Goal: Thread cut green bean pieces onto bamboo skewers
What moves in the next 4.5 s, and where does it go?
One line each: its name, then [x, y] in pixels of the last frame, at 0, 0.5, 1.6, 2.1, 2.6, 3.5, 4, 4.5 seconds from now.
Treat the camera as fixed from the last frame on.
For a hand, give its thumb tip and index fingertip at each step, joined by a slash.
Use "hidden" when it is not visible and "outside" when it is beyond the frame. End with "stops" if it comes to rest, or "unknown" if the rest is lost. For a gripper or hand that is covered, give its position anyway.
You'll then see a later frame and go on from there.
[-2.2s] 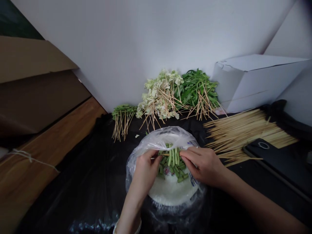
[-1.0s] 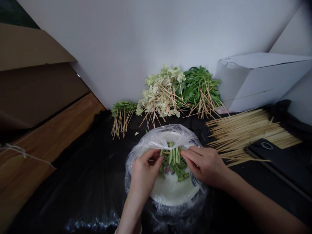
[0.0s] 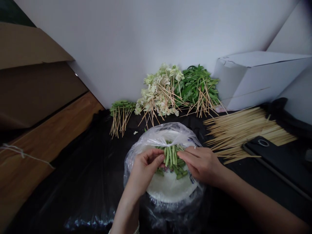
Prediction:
bamboo skewer with green beans: [177, 154] [182, 146] [182, 147] [181, 148] [181, 149] [179, 152] [179, 155] [178, 155]
green bean piece: [165, 155] [169, 147] [168, 147] [168, 148] [167, 149] [166, 153] [165, 155] [165, 157]
left hand: [166, 156]/[167, 154] [164, 160]/[169, 158] [167, 164]/[175, 168] [169, 166]/[176, 167] [166, 159]/[167, 151] [162, 156]/[163, 148] [162, 155]/[164, 151] [164, 158]/[167, 157]
right hand: [186, 157]/[179, 156] [191, 149]/[183, 148] [190, 150]/[182, 149] [189, 150]/[182, 150] [189, 151]/[181, 150] [186, 155]/[180, 153] [188, 157]/[179, 157] [186, 160]/[178, 159]

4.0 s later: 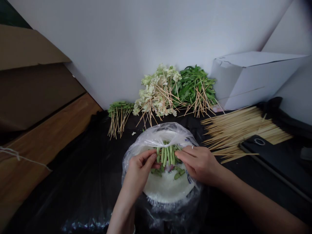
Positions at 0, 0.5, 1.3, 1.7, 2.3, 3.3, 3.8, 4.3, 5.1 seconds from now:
bamboo skewer with green beans: [176, 155] [175, 155] [144, 141] [148, 127] [120, 113] [121, 114] [122, 116] hidden hidden
green bean piece: [162, 155] [162, 158] [115, 126] [119, 108] [118, 97] hidden hidden hidden hidden
green bean piece: [158, 154] [158, 156] [112, 123] [116, 103] [117, 93] hidden hidden hidden hidden
left hand: [159, 155]/[161, 152] [161, 158]/[164, 158] [111, 129]/[116, 133] [170, 140]/[175, 138] [121, 114]/[125, 116] [126, 114]/[126, 116] [127, 117]/[127, 116] unknown
right hand: [185, 157]/[176, 157] [183, 160]/[175, 159] [182, 157]/[176, 160] [185, 152]/[179, 153] [176, 164]/[173, 156] [178, 162]/[174, 156] [180, 158]/[176, 154] [215, 131]/[210, 133] [212, 130]/[207, 131]

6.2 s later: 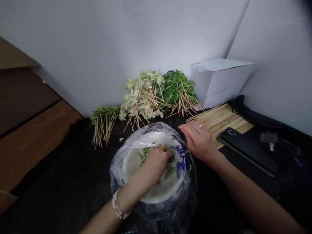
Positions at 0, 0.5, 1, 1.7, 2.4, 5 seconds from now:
bamboo skewer: [199, 136] [196, 139] [192, 141] [195, 148] [194, 150] [185, 148]
long green bean piece: hidden hidden [158, 151] [157, 150] [157, 154] [166, 150]
left hand: [166, 157]/[172, 160] [166, 159]/[171, 160] [156, 156]/[159, 152] [155, 156]/[156, 149] [158, 158]/[156, 153] [157, 168]/[164, 165]
right hand: [184, 131]/[179, 130] [181, 139]/[174, 135] [178, 148]/[170, 141] [172, 154]/[165, 149] [171, 157]/[165, 152] [175, 150]/[169, 147]

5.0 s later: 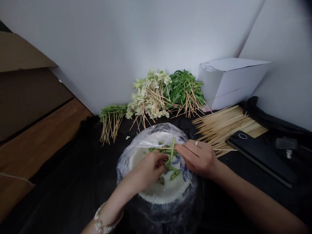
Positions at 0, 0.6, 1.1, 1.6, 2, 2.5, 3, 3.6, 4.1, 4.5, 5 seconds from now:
bamboo skewer: [193, 150] [191, 152] [189, 162] [191, 156] [190, 157] [191, 157] [190, 161] [192, 158] [192, 155] [192, 156] [188, 154]
long green bean piece: [173, 150] [172, 153] [173, 172] [171, 164] [172, 166] [174, 166] [174, 169] [177, 165] [178, 162] [178, 164] [174, 153]
green bean piece: hidden [161, 163] [162, 157] [164, 159] [166, 162] [168, 162] [167, 163] [169, 159] [170, 157] [169, 157] [150, 153]
left hand: [163, 167]/[169, 166] [162, 170]/[163, 171] [171, 159]/[165, 157] [162, 159]/[168, 157] [161, 166]/[168, 159] [163, 170]/[167, 170] [160, 167]/[160, 173] [152, 164]/[148, 182] [124, 164]/[127, 158] [175, 161]/[173, 152] [150, 154]/[152, 151]
right hand: [182, 151]/[175, 147] [181, 155]/[175, 151] [168, 179]/[172, 158] [172, 163]/[171, 158] [176, 162]/[172, 158] [177, 161]/[175, 159] [176, 166]/[172, 162] [181, 158]/[176, 156] [183, 156]/[178, 154] [182, 156]/[176, 153] [183, 156]/[174, 151]

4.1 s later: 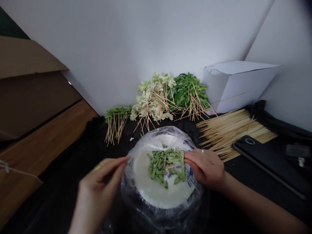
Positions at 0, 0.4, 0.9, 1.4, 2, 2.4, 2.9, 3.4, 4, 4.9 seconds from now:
long green bean piece: [183, 166] [183, 168] [179, 157] [173, 160] [173, 160] [173, 160] [173, 160] [173, 162] [174, 157] [176, 159]
green bean piece: [175, 160] [174, 160] [155, 156] [153, 155] [154, 155] [153, 155] [154, 155] [160, 157] [171, 157] [173, 158]
left hand: [130, 166]/[132, 160] [180, 164]/[178, 155] [155, 156]/[157, 154] [155, 159]/[154, 153] [157, 161]/[152, 157] [156, 162]/[152, 157] [156, 162]/[152, 158] [162, 165]/[158, 160] [159, 162]/[162, 159] [164, 166]/[166, 163]
right hand: [188, 159]/[183, 158] [188, 160]/[181, 157] [188, 160]/[179, 154] [183, 161]/[175, 155] [183, 162]/[175, 155] [184, 162]/[175, 155] [184, 162]/[175, 156] [183, 163]/[175, 157] [183, 158]/[176, 153] [185, 161]/[177, 154]

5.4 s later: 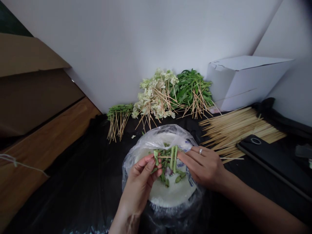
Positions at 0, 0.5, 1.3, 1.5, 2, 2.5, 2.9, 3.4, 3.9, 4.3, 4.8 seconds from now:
bamboo skewer: [196, 158] [196, 159] [196, 157] [197, 155] [200, 153] [197, 154] [197, 154] [196, 157] stops
long green bean piece: [175, 159] [174, 160] [174, 158] [176, 153] [179, 149] [177, 152] [177, 152] [176, 159] stops
green bean piece: [172, 158] [171, 158] [171, 157] [173, 153] [176, 148] [174, 151] [174, 151] [173, 158] stops
green bean piece: [156, 157] [159, 158] [168, 157] [170, 153] [172, 148] [170, 151] [170, 151] [169, 158] stops
left hand: [157, 159]/[158, 155] [159, 161]/[158, 156] [163, 168]/[172, 169] [163, 163]/[172, 159] [165, 159]/[171, 159] [161, 164]/[168, 161] [160, 163]/[164, 164] [162, 163]/[163, 157] [161, 163]/[158, 157] [158, 160]/[157, 158] [159, 161]/[156, 158]
right hand: [187, 160]/[178, 155] [186, 162]/[177, 156] [186, 159]/[177, 153] [187, 156]/[179, 150] [189, 152]/[182, 147] [187, 154]/[180, 149] [187, 155]/[179, 150] [187, 159]/[178, 154] [186, 160]/[177, 155] stops

